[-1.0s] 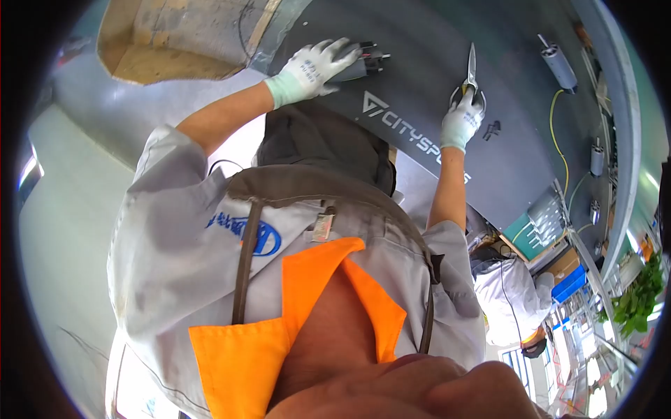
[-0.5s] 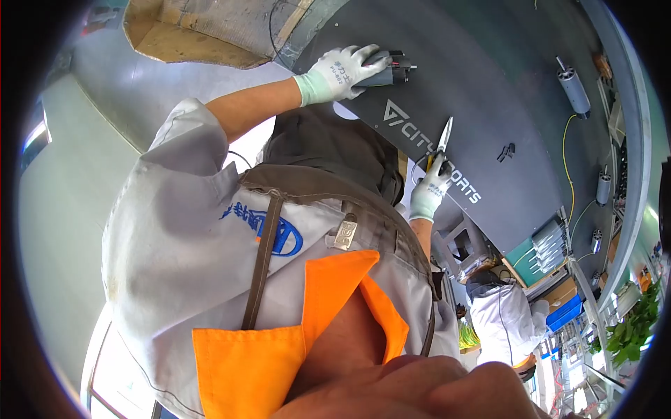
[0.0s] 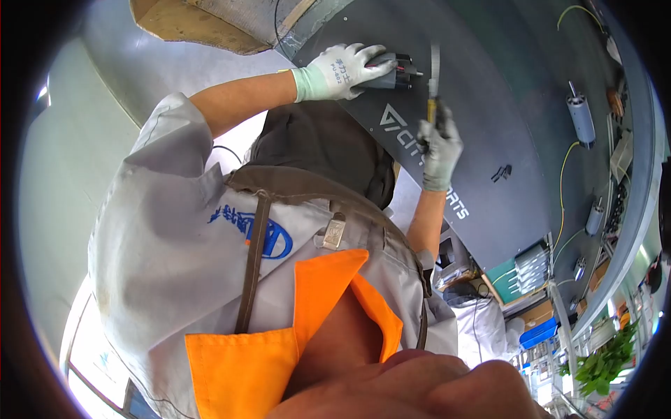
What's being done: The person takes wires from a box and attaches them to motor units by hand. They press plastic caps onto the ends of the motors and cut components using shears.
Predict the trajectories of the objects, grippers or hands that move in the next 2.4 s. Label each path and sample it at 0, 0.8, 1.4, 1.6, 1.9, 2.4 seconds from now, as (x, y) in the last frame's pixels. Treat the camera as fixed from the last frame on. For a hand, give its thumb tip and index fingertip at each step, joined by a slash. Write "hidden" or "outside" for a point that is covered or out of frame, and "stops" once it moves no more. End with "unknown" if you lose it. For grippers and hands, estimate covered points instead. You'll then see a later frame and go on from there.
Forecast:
yellow-and-black handled shears: (433, 92) (420, 81) (474, 145) (449, 115) (405, 80) (125, 24)
gray motor with black cap and wires: (382, 72) (389, 77) outside outside outside outside
left hand: (356, 88)/(393, 63) (362, 90)/(399, 67) outside outside (285, 119)/(288, 108) (179, 105)/(184, 100)
right hand: (424, 122)/(440, 104) (417, 109)/(431, 90) (452, 167)/(471, 156) (435, 139)/(452, 124) (396, 106)/(413, 86) (124, 52)/(135, 20)

